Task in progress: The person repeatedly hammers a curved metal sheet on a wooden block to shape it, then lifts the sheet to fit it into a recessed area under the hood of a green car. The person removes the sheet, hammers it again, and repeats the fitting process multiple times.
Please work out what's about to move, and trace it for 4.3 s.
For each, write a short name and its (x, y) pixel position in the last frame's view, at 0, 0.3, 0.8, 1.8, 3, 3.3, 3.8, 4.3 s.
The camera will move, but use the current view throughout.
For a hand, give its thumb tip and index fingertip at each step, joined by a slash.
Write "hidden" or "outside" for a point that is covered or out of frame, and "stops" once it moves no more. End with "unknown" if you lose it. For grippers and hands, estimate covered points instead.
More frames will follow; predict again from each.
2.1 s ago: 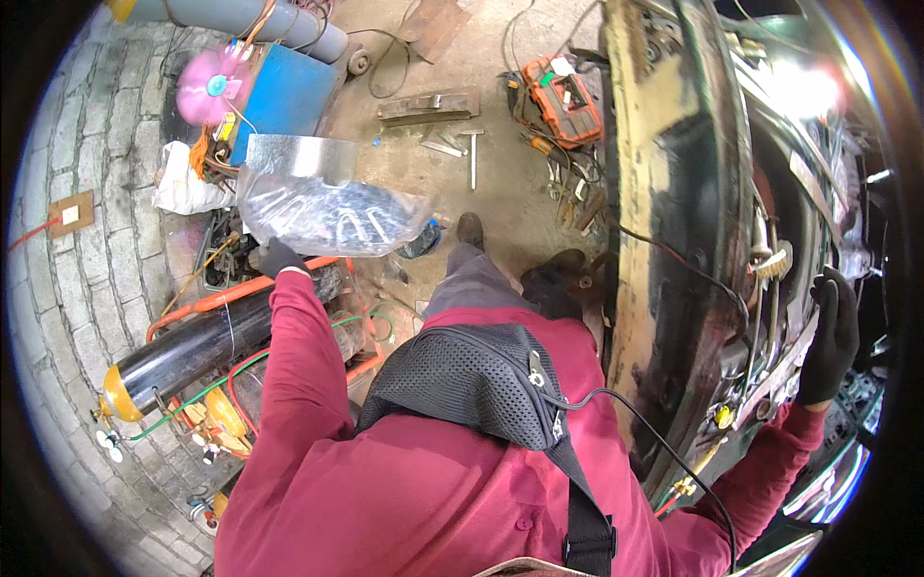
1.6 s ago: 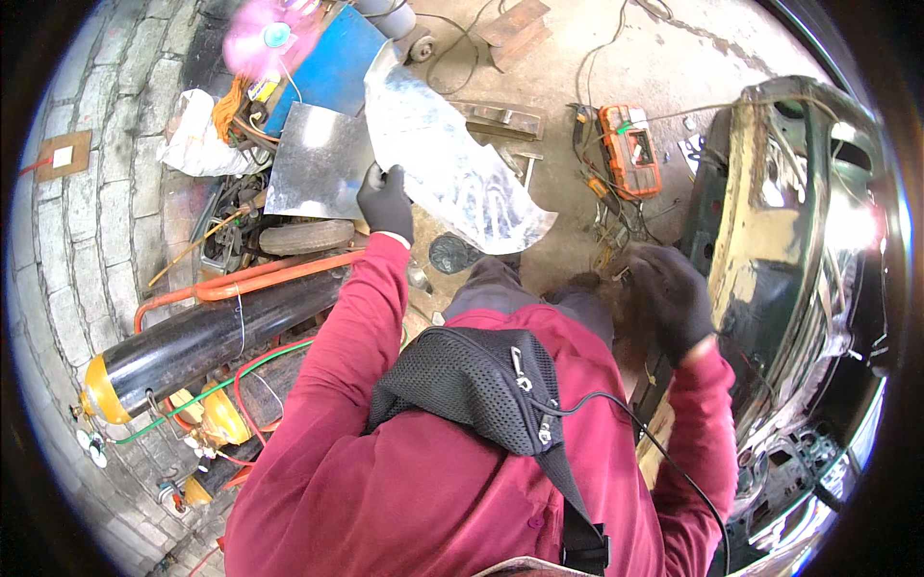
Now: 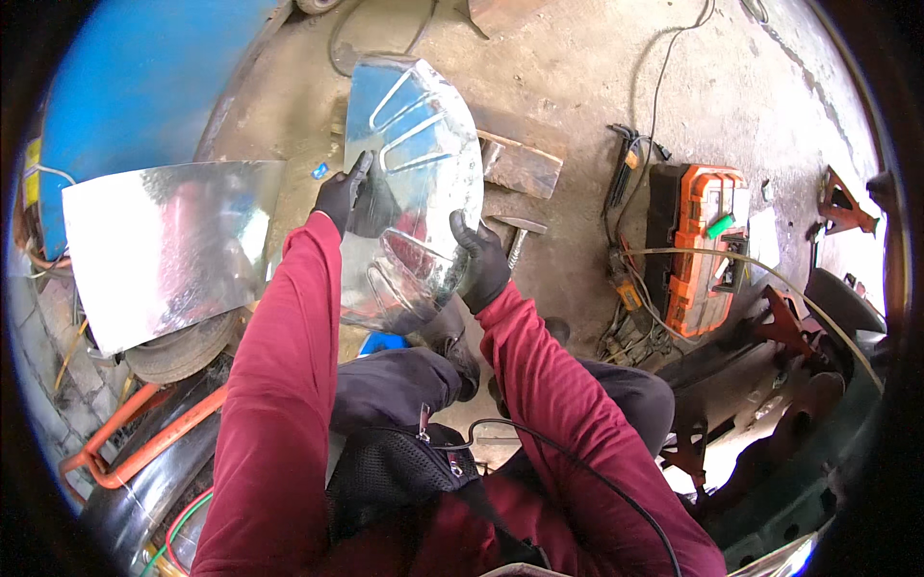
semicircular ribbed metal sheet: (416, 188) (424, 158) (438, 141) (431, 125) (380, 134) (380, 138) (395, 143) (428, 139)
small rusty steel block: (488, 156) hidden hidden hidden (484, 136) (482, 129) (488, 162) hidden
left hand: (367, 160)/(349, 177) (390, 140)/(368, 159) (410, 127)/(375, 141) (408, 108)/(377, 111) (342, 114)/(325, 133) (347, 113)/(330, 135) (369, 117)/(344, 141) (408, 112)/(374, 124)
right hand: (454, 215)/(438, 220) (443, 215)/(450, 220) (452, 235)/(450, 235) (521, 252)/(547, 236) (489, 147)/(516, 151) (473, 153)/(497, 133) (493, 178)/(512, 149) (521, 254)/(536, 247)

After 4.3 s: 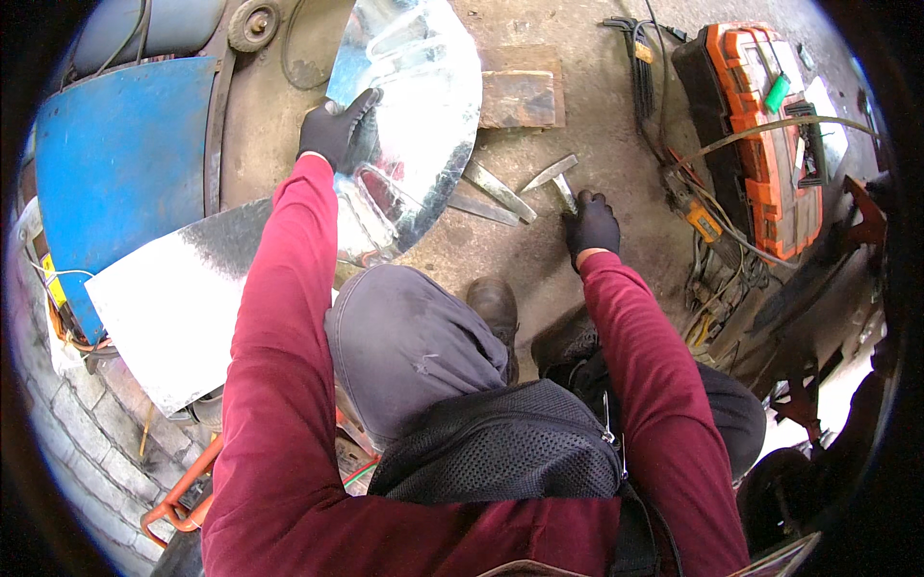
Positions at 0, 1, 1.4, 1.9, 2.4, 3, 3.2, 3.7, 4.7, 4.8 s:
steel hammer: (564, 193) (518, 148) (510, 144) (506, 140) (510, 139) (498, 156) (535, 161) (541, 142) (491, 140) (511, 133)
left hand: (370, 98)/(348, 125) (380, 97)/(349, 106) (377, 95)/(351, 110) (372, 100)/(345, 117) (371, 99)/(347, 117) (368, 102)/(340, 119) stops
right hand: (566, 215)/(582, 201) (511, 164)/(515, 160) (501, 170)/(515, 169) (501, 160)/(512, 170) (504, 156)/(510, 170) (503, 163)/(514, 169) (499, 168)/(510, 175) (514, 162)/(514, 169) (487, 165)/(500, 176) (495, 159)/(501, 167)

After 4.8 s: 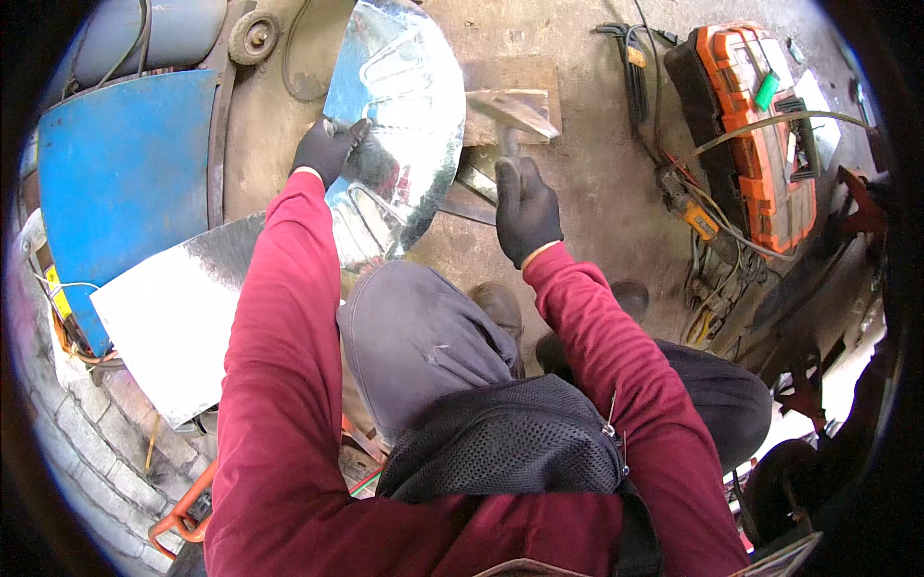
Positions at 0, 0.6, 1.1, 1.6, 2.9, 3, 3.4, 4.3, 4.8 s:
semicircular ribbed metal sheet: (399, 133) (396, 133) (394, 132) (396, 128) (372, 130) (375, 130) (380, 120) (380, 110) (385, 107)
steel hammer: (511, 141) (523, 142) (492, 149) (491, 134) (487, 159) (482, 156) (479, 160) (488, 164) (489, 146)
left hand: (364, 123)/(342, 134) (368, 122)/(346, 137) (362, 119)/(338, 134) (367, 121)/(349, 137) (314, 108)/(332, 121) (320, 109)/(330, 125) (298, 134)/(303, 143) (349, 145)/(355, 174) (349, 148)/(353, 184)
right hand: (496, 167)/(502, 174) (500, 161)/(501, 169) (485, 169)/(500, 180) (488, 151)/(499, 152) (446, 188)/(462, 192) (442, 182)/(456, 187) (439, 180)/(443, 187) (481, 180)/(491, 190) (487, 174)/(497, 182)

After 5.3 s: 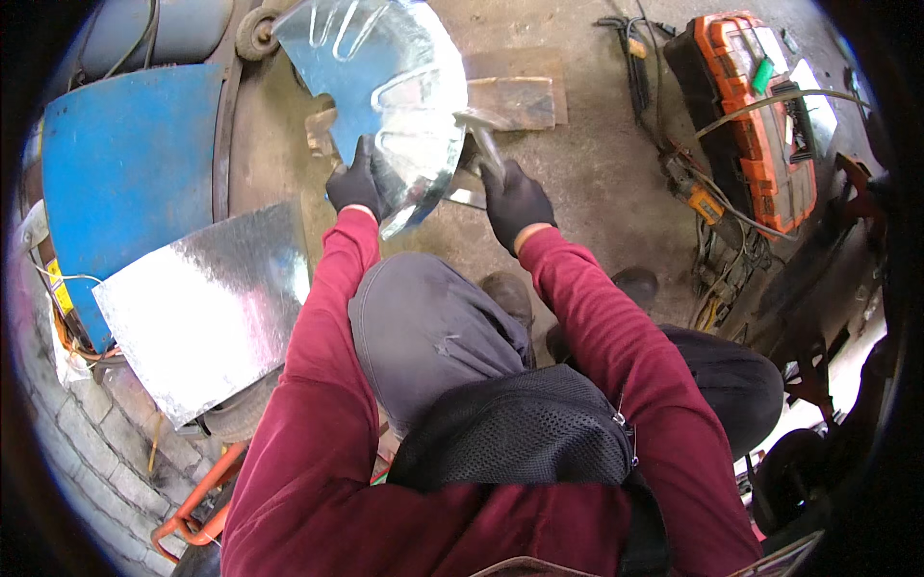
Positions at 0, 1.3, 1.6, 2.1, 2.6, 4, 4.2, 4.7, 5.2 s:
semicircular ribbed metal sheet: (387, 101) (376, 100) (374, 103) (375, 110) (366, 107) stops
steel hammer: (485, 143) (496, 137) (488, 145) (498, 114) (494, 125) (487, 105) (471, 101) (471, 105) (464, 142)
left hand: (365, 141)/(362, 179) (352, 140)/(364, 170) (352, 142)/(362, 176) (352, 148)/(358, 183) (345, 145)/(359, 165) (352, 135)/(358, 155) stops
right hand: (490, 164)/(500, 176) (483, 154)/(490, 165) (485, 158)/(493, 173) (491, 138)/(497, 148) (486, 146)/(498, 160) (467, 142)/(475, 149) (467, 129)/(476, 141) (466, 134)/(480, 145) (471, 159)/(482, 162)

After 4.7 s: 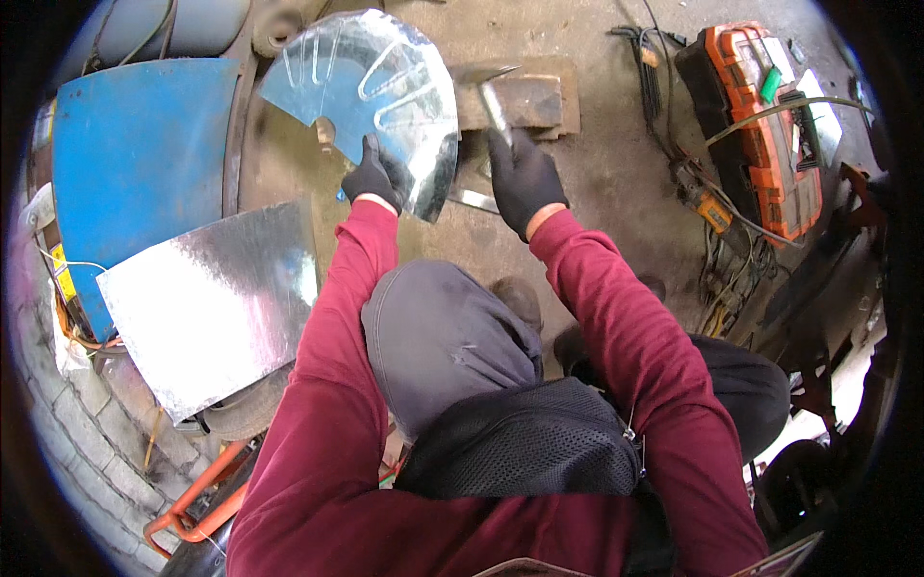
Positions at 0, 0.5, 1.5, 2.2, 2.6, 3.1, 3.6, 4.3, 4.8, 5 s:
semicircular ribbed metal sheet: (378, 101) (383, 100) (379, 105) (371, 120) (372, 118) (378, 141) (339, 162) (338, 145) (401, 119) (395, 118)
steel hammer: (494, 107) (486, 143) (498, 145) (513, 127) (482, 137) (500, 136) (483, 204) (483, 204) (518, 216) (517, 211)
small rusty steel block: hidden hidden hidden hidden hidden hidden (433, 211) (423, 131) (441, 128) (448, 127)
left hand: (369, 134)/(376, 150) (368, 138)/(375, 154) (365, 139)/(373, 157) (360, 170)/(368, 183) (359, 158)/(370, 177) (362, 197)/(369, 216) (328, 220)/(343, 221) (323, 202)/(338, 208) (375, 169)/(378, 188) (372, 164)/(372, 184)
right hand: (488, 135)/(500, 147) (492, 161)/(502, 165) (491, 167)/(498, 175) (483, 153)/(490, 163) (480, 159)/(491, 173) (492, 165)/(500, 176) (471, 237)/(475, 200) (458, 154)/(438, 119) (533, 223)/(542, 202) (547, 231)/(550, 214)

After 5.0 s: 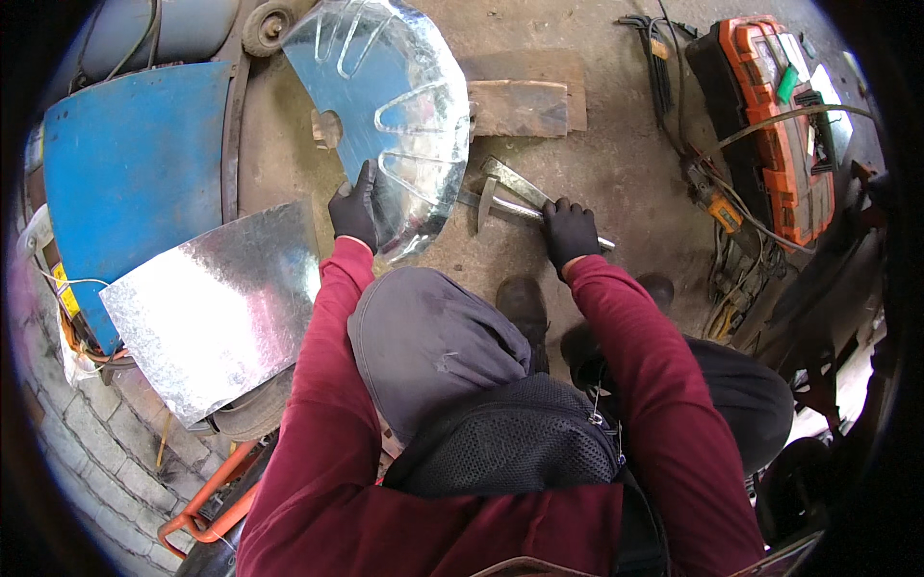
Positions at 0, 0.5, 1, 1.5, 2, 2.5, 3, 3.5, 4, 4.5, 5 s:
semicircular ribbed metal sheet: (390, 118) (394, 115) (363, 119) (352, 132) (400, 110) (400, 110) (405, 110) (400, 109) (394, 115) (352, 123) (178, 236)
steel hammer: (520, 211) (535, 173) (499, 125) (465, 88) (515, 148) (502, 150) (545, 153) (532, 154) (516, 165) (589, 172) (745, 424)
small rusty steel block: (445, 131) (467, 128) (467, 128) (450, 113) hidden hidden hidden hidden hidden hidden hidden
left hand: (368, 167)/(369, 187) (358, 157)/(347, 185) (342, 169)/(347, 188) (340, 192)/(350, 205) (369, 157)/(366, 185) (371, 156)/(371, 184) (370, 154)/(371, 184) (372, 158)/(374, 189) (369, 161)/(368, 193) (311, 209)/(303, 257) (154, 387)/(184, 427)
right hand: (551, 229)/(553, 212) (533, 201)/(542, 207) (466, 175)/(499, 150) (465, 135)/(482, 90) (515, 184)/(519, 183) (516, 179)/(519, 187) (529, 172)/(524, 184) (519, 183)/(522, 194) (522, 180)/(533, 195) (599, 214)/(608, 210) (723, 451)/(728, 434)

